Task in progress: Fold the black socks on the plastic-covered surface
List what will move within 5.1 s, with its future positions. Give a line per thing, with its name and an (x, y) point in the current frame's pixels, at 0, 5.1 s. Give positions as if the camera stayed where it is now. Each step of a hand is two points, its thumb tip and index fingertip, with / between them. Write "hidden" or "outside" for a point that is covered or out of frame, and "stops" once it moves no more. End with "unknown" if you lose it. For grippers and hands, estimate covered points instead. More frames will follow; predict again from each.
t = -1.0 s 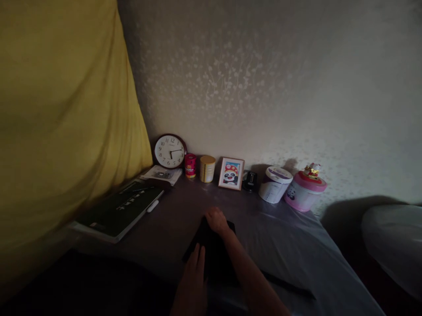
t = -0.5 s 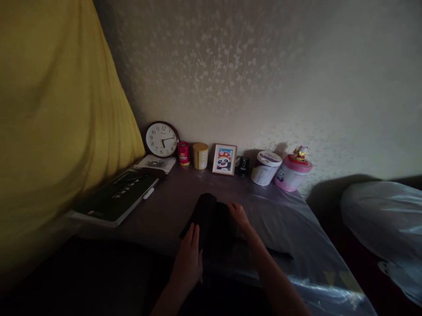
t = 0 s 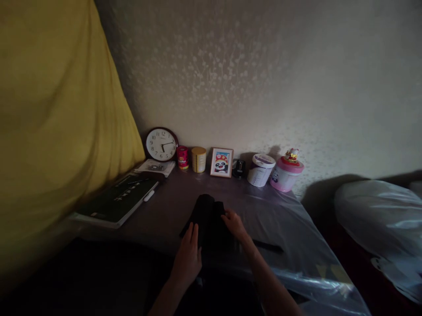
black folding umbrella: (207, 224) (216, 229)
left hand: (197, 246)/(198, 225) (218, 276)/(203, 241)
right hand: (224, 216)/(224, 211) (215, 215)/(217, 212)

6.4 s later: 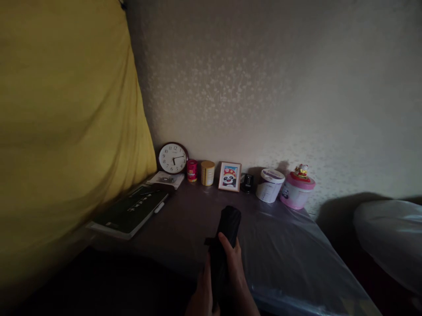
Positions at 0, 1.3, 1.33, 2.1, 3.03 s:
black folding umbrella: (224, 248) (213, 251) (213, 251) (213, 251) (209, 251)
right hand: (223, 233)/(225, 229) (217, 244)/(215, 240) (217, 244)/(216, 242) (210, 242)/(205, 242) (211, 243)/(202, 238)

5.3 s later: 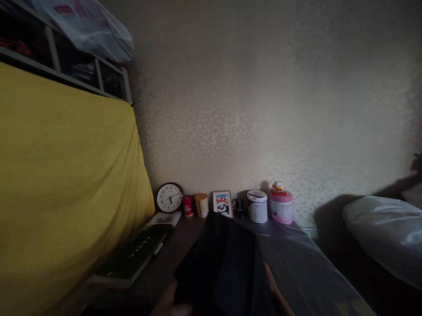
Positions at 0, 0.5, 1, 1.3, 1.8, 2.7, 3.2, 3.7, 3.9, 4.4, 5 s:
black folding umbrella: hidden (215, 256) (226, 269) (227, 269) (226, 271) (223, 274) (223, 270) (225, 271) (228, 270) (226, 271) (223, 270)

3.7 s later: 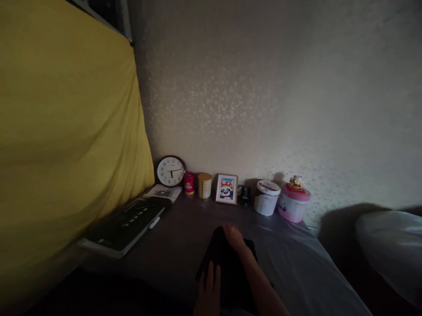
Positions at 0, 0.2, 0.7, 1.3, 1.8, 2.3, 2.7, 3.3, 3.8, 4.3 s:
left hand: (208, 295)/(220, 268) (210, 306)/(221, 269) outside/(217, 269) (217, 301)/(219, 279) (214, 300)/(214, 274) (219, 304)/(221, 268) (213, 308)/(218, 265) (212, 307)/(214, 265) (213, 311)/(213, 264) (212, 315)/(214, 266)
right hand: (228, 226)/(225, 227) (247, 237)/(243, 234) (249, 259)/(249, 255) (210, 244)/(211, 238) (206, 246)/(206, 242) (206, 257)/(201, 263) (213, 237)/(208, 240) (251, 237)/(248, 238) (254, 253)/(252, 253) (239, 241)/(238, 242)

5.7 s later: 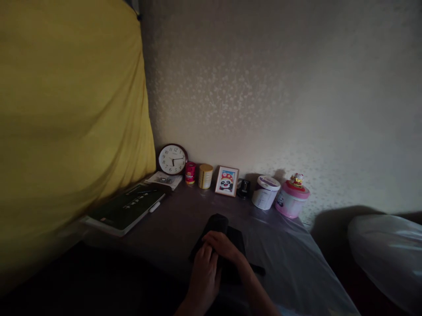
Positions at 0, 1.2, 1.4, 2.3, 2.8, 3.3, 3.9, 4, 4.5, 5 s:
left hand: (214, 268)/(218, 253) (213, 275)/(212, 246) (212, 284)/(211, 246) (206, 287)/(208, 248) (207, 288)/(209, 248) (206, 284)/(212, 255) (213, 280)/(218, 256) (213, 279)/(218, 254) (210, 281)/(214, 248) (208, 286)/(214, 247)
right hand: (206, 237)/(201, 243) (249, 233)/(245, 234) (247, 240)/(243, 247) (246, 232)/(242, 241) (237, 226)/(234, 231) (215, 222)/(217, 216) (207, 238)/(200, 237) (207, 239)/(200, 239) (213, 228)/(207, 230) (233, 226)/(229, 224)

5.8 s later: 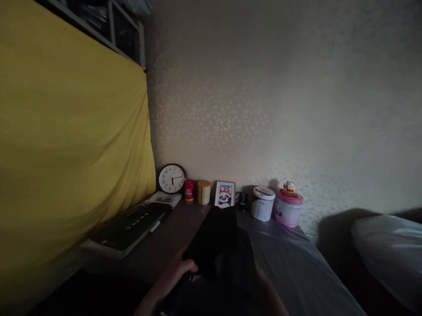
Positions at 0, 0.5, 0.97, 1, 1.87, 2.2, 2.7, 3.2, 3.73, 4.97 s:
black folding umbrella: (221, 257) (221, 258) (225, 265) (225, 265) (221, 264) stops
left hand: (197, 267)/(204, 250) (205, 284)/(204, 252) (207, 298)/(204, 258) (207, 298)/(204, 258) (208, 301)/(210, 263) (207, 302)/(204, 273) (210, 306)/(216, 270) (207, 300)/(210, 265) stops

